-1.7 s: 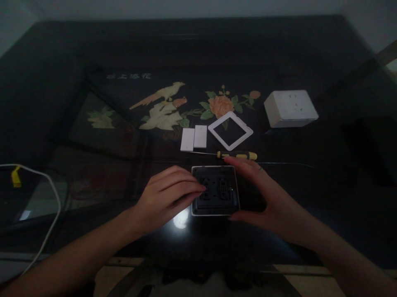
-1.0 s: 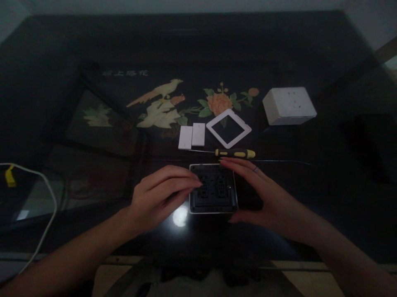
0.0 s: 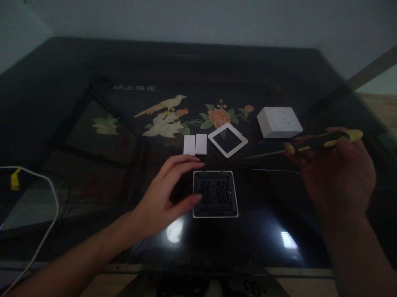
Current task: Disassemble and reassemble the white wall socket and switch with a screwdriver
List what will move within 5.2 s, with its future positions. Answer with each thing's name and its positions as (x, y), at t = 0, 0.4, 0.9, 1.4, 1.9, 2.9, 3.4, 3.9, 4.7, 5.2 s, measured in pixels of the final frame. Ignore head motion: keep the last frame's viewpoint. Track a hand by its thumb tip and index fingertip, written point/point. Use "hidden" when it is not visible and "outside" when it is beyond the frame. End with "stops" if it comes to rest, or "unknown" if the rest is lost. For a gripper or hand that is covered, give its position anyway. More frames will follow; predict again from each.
yellow and black screwdriver: (301, 146) (288, 173) (282, 178) (270, 189) (274, 198) (266, 181) hidden hidden (267, 174) (268, 185)
left hand: (198, 193)/(202, 166) (209, 218)/(213, 168) (210, 218)/(213, 168) (209, 220)/(209, 165) (209, 219)/(211, 166) (208, 218)/(212, 167) (208, 219)/(211, 166) (208, 218)/(213, 167) (209, 220)/(212, 166) (207, 214)/(213, 169)
right hand: (326, 139)/(327, 133) (316, 163)/(321, 152) unknown

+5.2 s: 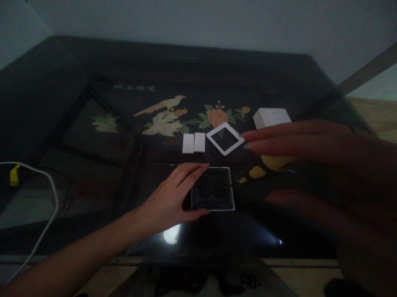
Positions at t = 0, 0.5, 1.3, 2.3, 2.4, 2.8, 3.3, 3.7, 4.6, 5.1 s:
yellow and black screwdriver: (257, 169) (257, 166) (257, 166) (256, 172) (253, 173) (262, 176) (259, 176) (257, 177) (247, 168) (245, 166)
black switch module: (212, 188) (212, 188) (211, 189) (212, 192) (212, 193) (212, 193) (211, 193) (210, 192) (205, 182) (201, 180)
small metal screw: (226, 186) (227, 187) (228, 189) hidden hidden hidden hidden hidden hidden (217, 172)
left hand: (205, 208)/(211, 165) (206, 208)/(212, 171) (210, 213)/(212, 185) (214, 214)/(212, 180) (214, 213)/(213, 180) (211, 212)/(214, 179) (210, 210)/(215, 181) (210, 211)/(215, 183) (205, 201)/(205, 172) (202, 197)/(200, 166)
right hand: (267, 190)/(253, 151) (259, 174)/(247, 147) (272, 166)/(258, 146) (250, 182)/(240, 153) (245, 181)/(237, 153) (259, 175)/(247, 159) unknown

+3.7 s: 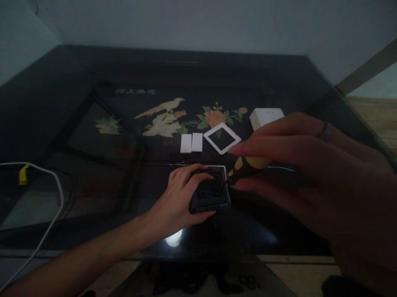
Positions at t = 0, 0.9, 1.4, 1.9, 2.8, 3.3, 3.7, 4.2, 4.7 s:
yellow and black screwdriver: (242, 168) (241, 165) (241, 164) (232, 162) stops
black switch module: (207, 190) (201, 180) (197, 177) (200, 187) (201, 185) (201, 184) (200, 185) (195, 176) (203, 172)
small metal screw: hidden hidden (212, 170) (217, 177) (218, 184) (218, 183) (222, 182) (227, 181) hidden
left hand: (206, 208)/(211, 180) (201, 198)/(201, 169) (198, 194)/(196, 164) (202, 204)/(201, 177) (202, 198)/(204, 176) (201, 198)/(205, 176) (202, 201)/(205, 170) (200, 199)/(192, 157) (201, 209)/(190, 158)

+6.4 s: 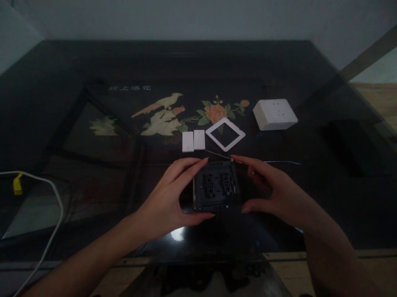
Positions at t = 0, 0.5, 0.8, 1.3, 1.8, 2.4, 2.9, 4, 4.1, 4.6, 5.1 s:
small metal screw: hidden hidden hidden hidden hidden (241, 171) (231, 179) hidden hidden hidden hidden
left hand: (209, 211)/(209, 161) (205, 210)/(208, 165) (202, 206)/(211, 165) (203, 205)/(213, 166) (205, 205)/(215, 167) (208, 205)/(214, 167) (206, 203)/(213, 167) stops
right hand: (233, 202)/(230, 160) (231, 205)/(227, 165) (230, 205)/(226, 165) (231, 206)/(226, 164) (248, 173)/(235, 165) (244, 171)/(245, 168) (238, 179)/(231, 179) (237, 182)/(231, 186) stops

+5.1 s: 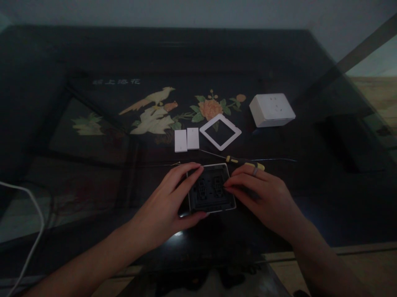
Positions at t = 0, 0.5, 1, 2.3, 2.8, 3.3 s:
yellow and black screwdriver: (236, 161) (236, 161) (236, 161) (310, 150) (292, 174) (287, 184)
right hand: (230, 184)/(225, 188) (229, 184)/(227, 188) (230, 182)/(228, 184) (349, 144)/(341, 138) (308, 163)/(313, 160) (274, 177)/(287, 170)

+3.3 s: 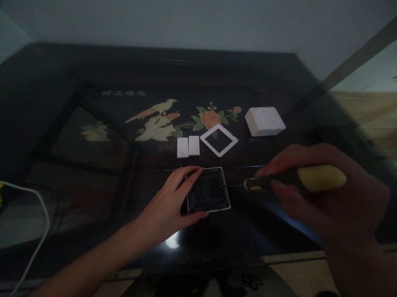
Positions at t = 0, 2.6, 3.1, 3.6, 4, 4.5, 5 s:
yellow and black screwdriver: (273, 182) (248, 174) (250, 175) (249, 174) (251, 182) (251, 186) (250, 177)
right hand: (263, 177)/(272, 170) (246, 204)/(238, 167) (247, 185)/(232, 151) (236, 191)/(227, 167) (240, 180)/(206, 141) (251, 191)/(222, 172) (246, 180)/(222, 167)

